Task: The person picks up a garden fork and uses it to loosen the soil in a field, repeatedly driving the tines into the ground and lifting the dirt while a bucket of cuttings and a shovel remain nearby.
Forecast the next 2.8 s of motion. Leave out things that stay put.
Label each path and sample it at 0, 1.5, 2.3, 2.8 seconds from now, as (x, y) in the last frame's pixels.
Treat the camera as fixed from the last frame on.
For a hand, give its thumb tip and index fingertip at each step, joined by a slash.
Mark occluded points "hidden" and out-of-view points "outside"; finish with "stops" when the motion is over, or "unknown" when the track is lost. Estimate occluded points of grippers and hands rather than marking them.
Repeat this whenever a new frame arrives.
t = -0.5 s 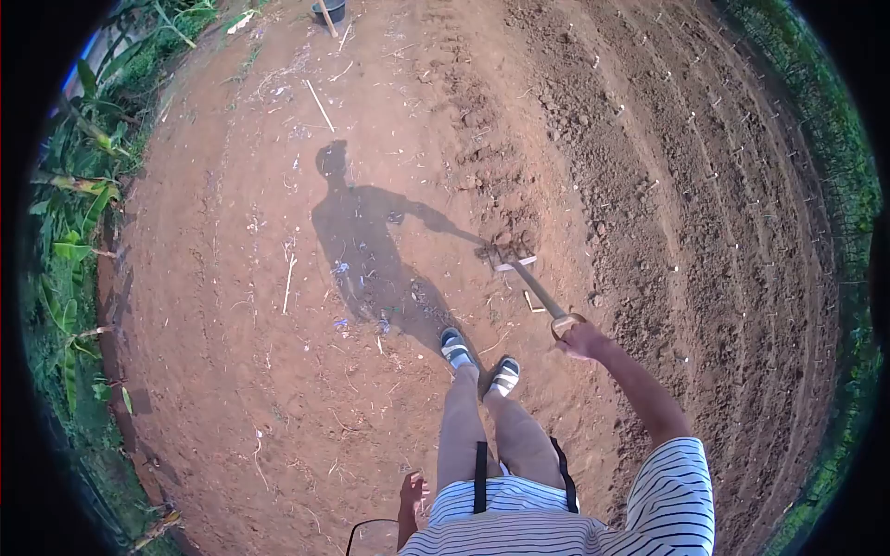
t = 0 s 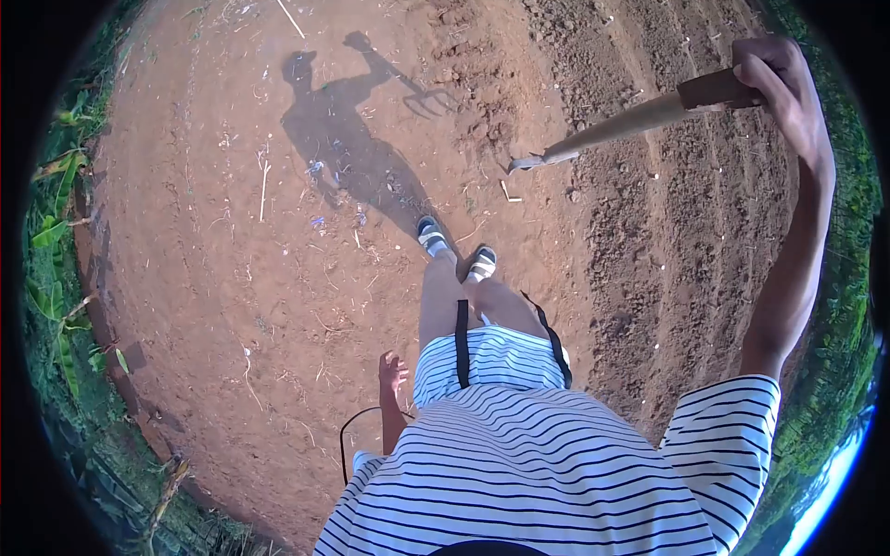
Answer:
garden fork with D-handle: (633, 121) (549, 156) (536, 167) (523, 258)
left hand: (397, 358)/(391, 352) (408, 271)/(402, 270) (377, 334)/(372, 325) (416, 385)/(413, 378)
right hand: (733, 60)/(741, 78) (570, 192)/(573, 189) (565, 174)/(574, 179) (535, 349)/(539, 347)

